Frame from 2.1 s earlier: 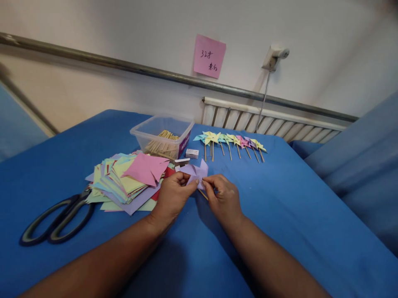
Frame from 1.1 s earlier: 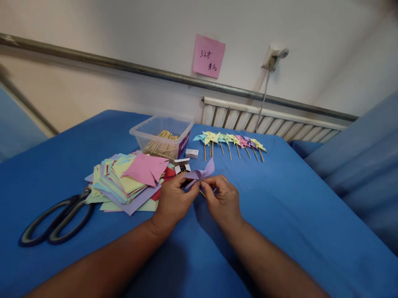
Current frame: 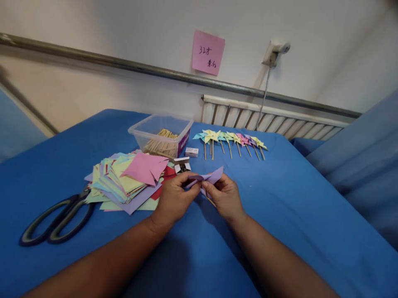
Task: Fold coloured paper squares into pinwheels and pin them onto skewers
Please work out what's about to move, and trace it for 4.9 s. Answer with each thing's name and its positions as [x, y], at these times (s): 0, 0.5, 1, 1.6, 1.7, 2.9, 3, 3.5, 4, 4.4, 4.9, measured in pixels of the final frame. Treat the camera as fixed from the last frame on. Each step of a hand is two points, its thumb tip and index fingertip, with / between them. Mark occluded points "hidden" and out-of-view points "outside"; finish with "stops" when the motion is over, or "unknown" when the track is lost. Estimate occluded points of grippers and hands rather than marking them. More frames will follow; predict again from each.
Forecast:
purple paper pinwheel: [205, 179] [204, 179] [204, 182] [204, 179] [204, 178] [195, 179] [193, 176] [180, 162] [182, 166] [188, 175] [191, 178]
wooden skewer: [208, 199] [208, 199] [208, 199] [208, 199] [208, 199] [208, 199] [208, 199] [208, 199] [204, 180] [214, 195] [204, 194]
left hand: [200, 184]/[203, 179] [201, 184]/[200, 181] [198, 186]/[200, 182] [204, 184]/[199, 181] [204, 183]/[199, 181] [200, 179]/[200, 181] [195, 177]/[196, 177] [182, 163]/[178, 163] [184, 166]/[179, 167] [192, 174]/[188, 174] [195, 178]/[190, 180]
right hand: [203, 183]/[204, 179] [204, 184]/[203, 181] [203, 185]/[204, 183] [205, 183]/[207, 182] [204, 183]/[206, 181] [207, 185]/[198, 184] [205, 187]/[194, 182] [205, 184]/[201, 176] [210, 182]/[205, 177] [208, 177]/[207, 182] [199, 186]/[200, 190]

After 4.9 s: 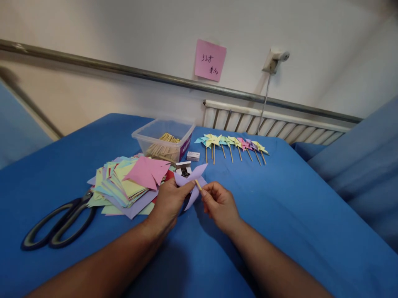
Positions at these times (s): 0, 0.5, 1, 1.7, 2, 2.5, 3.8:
wooden skewer: [206, 199] [206, 200] [207, 200] [215, 198] [224, 194] [221, 193] [196, 247]
right hand: [201, 191]/[202, 195] [200, 193]/[202, 195] [200, 194]/[204, 196] [213, 180]/[213, 189] [223, 172]/[221, 182] [226, 172]/[223, 182] [194, 216]/[182, 221]

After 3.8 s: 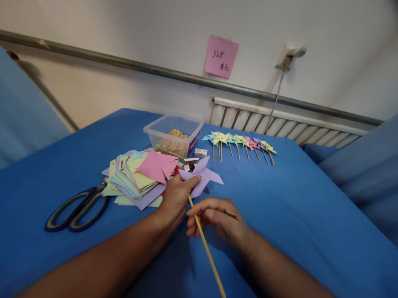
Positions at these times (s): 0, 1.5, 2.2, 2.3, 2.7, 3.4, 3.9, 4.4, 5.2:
wooden skewer: [204, 240] [214, 204] [215, 203] [216, 202] [215, 201] [216, 201] [216, 201] [215, 200] [216, 196]
right hand: [203, 210]/[191, 214] [207, 186]/[209, 191] [207, 186]/[211, 192] [207, 186]/[211, 192] [207, 187]/[211, 193] [207, 186]/[212, 193] [207, 186]/[212, 193] [206, 187]/[211, 193] [214, 191]/[205, 182]

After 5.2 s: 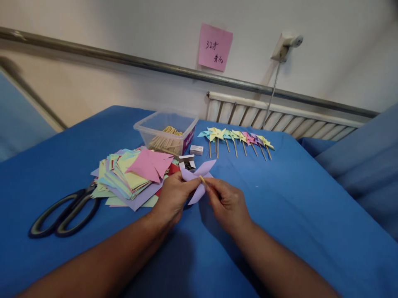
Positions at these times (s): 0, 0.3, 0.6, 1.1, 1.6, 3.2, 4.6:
right hand: [209, 189]/[200, 180] [209, 187]/[202, 178] [209, 185]/[201, 178] [208, 186]/[202, 179] [208, 187]/[202, 179] [207, 187]/[202, 181] [206, 187]/[206, 189]

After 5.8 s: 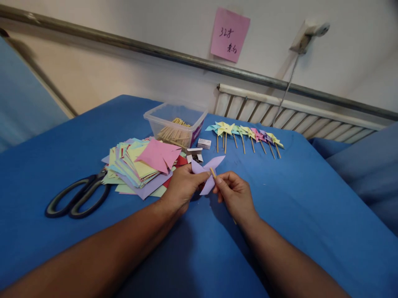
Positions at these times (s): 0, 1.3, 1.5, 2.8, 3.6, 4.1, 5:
wooden skewer: [223, 195] [221, 194] [221, 194] [221, 192] [220, 192] [219, 190] [218, 187]
right hand: [215, 177]/[215, 183] [214, 180]/[213, 183] [214, 180]/[214, 182] [214, 179]/[213, 177] [215, 182]/[210, 175] [216, 181]/[209, 178] [216, 182]/[210, 174]

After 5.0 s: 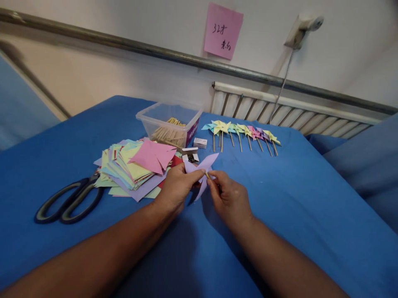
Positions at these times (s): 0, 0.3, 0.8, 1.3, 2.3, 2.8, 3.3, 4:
wooden skewer: [214, 187] [208, 177] [208, 177] [208, 177] [208, 177] [212, 180] [213, 184] [211, 185]
right hand: [212, 182]/[206, 175] [213, 184]/[206, 180] [213, 184]/[207, 182] [212, 185]/[204, 178] [211, 184]/[204, 179] [214, 183]/[209, 180] [212, 184]/[208, 183] [211, 184]/[206, 183]

